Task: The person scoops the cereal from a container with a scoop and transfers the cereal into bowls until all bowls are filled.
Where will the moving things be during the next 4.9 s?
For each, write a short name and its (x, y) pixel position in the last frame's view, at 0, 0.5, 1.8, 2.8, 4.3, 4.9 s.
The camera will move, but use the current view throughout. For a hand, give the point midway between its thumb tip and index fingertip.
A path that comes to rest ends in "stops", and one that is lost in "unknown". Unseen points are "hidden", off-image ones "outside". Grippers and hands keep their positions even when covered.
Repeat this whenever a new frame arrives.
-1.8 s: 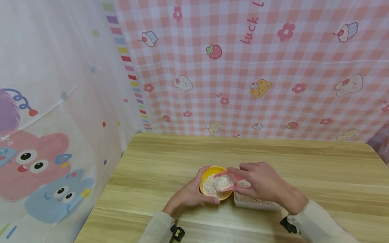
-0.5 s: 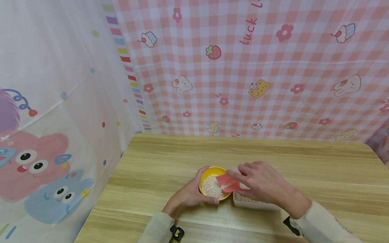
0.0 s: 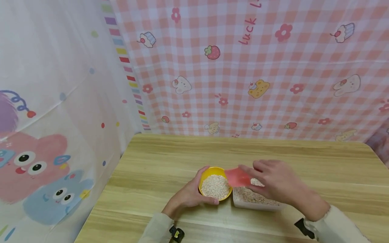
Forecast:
pink plastic scoop: (238, 178) (257, 177) (267, 184) (260, 185) (253, 192) (253, 191)
left hand: (212, 179) (212, 179) (219, 174) (236, 186) stops
right hand: (238, 175) (258, 176) (264, 182) (259, 181) (251, 188) (255, 187)

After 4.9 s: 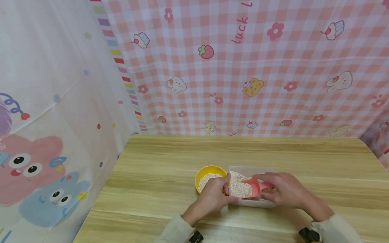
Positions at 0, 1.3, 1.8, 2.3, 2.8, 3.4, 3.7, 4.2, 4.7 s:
left hand: (232, 183) (232, 183) (232, 183) (232, 183) (231, 182) (208, 172) (203, 173) (206, 178) (208, 178)

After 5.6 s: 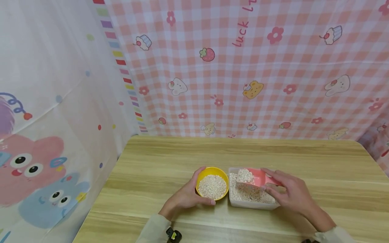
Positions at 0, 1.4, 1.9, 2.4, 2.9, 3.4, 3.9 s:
pink plastic scoop: (253, 178) (220, 174) (218, 173) (217, 174) (215, 169) (231, 167) (250, 179)
right hand: (259, 176) (224, 171) (219, 171) (216, 172) (219, 167) (233, 167) (252, 176)

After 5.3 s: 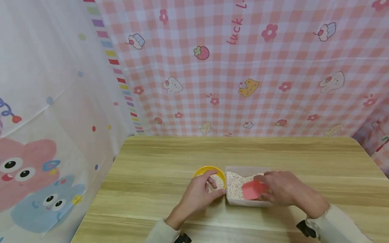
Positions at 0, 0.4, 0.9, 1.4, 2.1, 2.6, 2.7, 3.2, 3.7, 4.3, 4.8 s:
pink plastic scoop: (253, 190) (249, 189) (245, 188) (244, 188) (243, 188) (244, 188) (244, 188) (244, 187) (244, 186) (246, 185) (247, 184)
left hand: (220, 179) (228, 183) (228, 183) (229, 184) (228, 184) (228, 184) (228, 184) (228, 183) (228, 182) (216, 175) (202, 173)
right hand: (253, 186) (249, 186) (244, 186) (241, 185) (241, 184) (244, 184) (245, 184) (247, 183) stops

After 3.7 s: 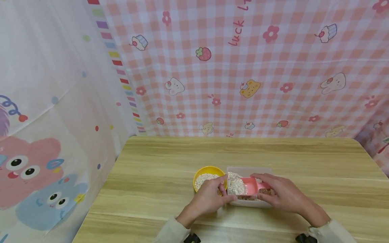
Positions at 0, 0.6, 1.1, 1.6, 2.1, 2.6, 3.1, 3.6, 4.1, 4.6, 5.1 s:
pink plastic scoop: (246, 186) (247, 185) (248, 184) (248, 184) (249, 183) (249, 180) (248, 178) (241, 175) (235, 174) stops
left hand: (229, 183) (217, 176) (204, 173) (206, 178) (206, 178) unknown
right hand: (249, 183) (249, 181) (250, 181) (250, 180) (252, 179) (252, 177) (251, 175) (244, 172) (239, 171) stops

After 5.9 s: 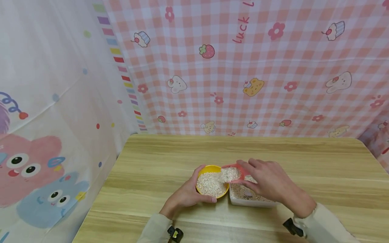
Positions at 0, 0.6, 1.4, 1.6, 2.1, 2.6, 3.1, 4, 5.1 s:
pink plastic scoop: (233, 173) (233, 173) (232, 168) (233, 168) (238, 167) (254, 173) (259, 179) (261, 181) (254, 180)
right hand: (236, 172) (233, 172) (234, 167) (234, 167) (241, 167) (257, 171) (260, 178) (260, 179) (253, 178)

